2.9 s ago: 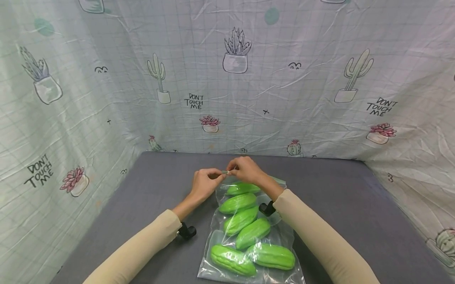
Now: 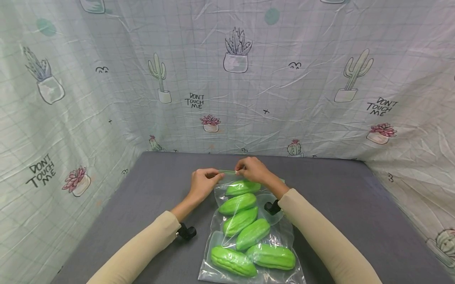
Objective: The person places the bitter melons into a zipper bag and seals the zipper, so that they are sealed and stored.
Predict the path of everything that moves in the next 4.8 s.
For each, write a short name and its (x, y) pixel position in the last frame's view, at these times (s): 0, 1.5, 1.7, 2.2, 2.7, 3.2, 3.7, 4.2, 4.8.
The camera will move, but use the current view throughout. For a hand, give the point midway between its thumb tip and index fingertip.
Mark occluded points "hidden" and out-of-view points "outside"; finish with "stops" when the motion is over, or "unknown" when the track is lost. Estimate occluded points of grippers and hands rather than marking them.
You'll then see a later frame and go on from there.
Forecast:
right hand: (234, 174) (238, 174) (238, 174) (240, 174) (241, 174) (243, 174) stops

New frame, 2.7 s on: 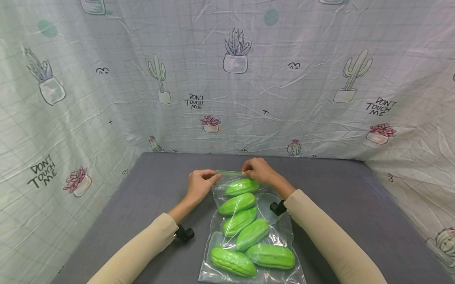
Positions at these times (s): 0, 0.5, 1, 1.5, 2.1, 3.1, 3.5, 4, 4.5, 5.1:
right hand: (241, 174) (242, 174) (244, 174) (244, 174) (246, 174) (246, 175) (247, 175) (248, 175) stops

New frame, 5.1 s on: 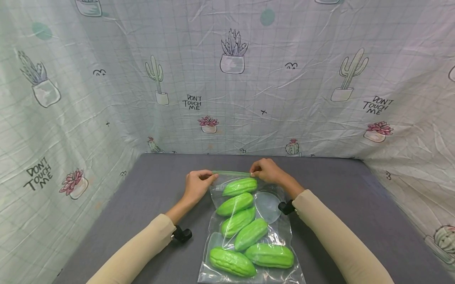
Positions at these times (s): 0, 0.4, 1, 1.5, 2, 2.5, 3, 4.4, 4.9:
right hand: (249, 175) (250, 175) (252, 175) (253, 176) (255, 176) (256, 177) (258, 176) (262, 177) (263, 177)

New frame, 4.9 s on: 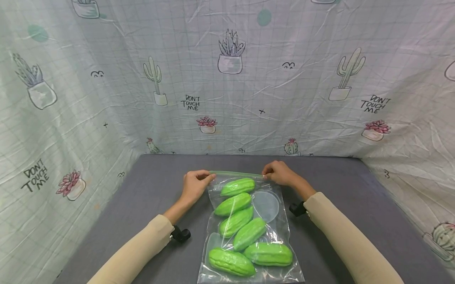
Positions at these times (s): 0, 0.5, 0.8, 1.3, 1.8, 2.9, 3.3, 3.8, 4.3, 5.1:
right hand: (262, 177) (263, 177) (264, 177) (265, 177) (266, 177) (270, 178) (270, 177) (270, 171) (270, 169) (270, 173)

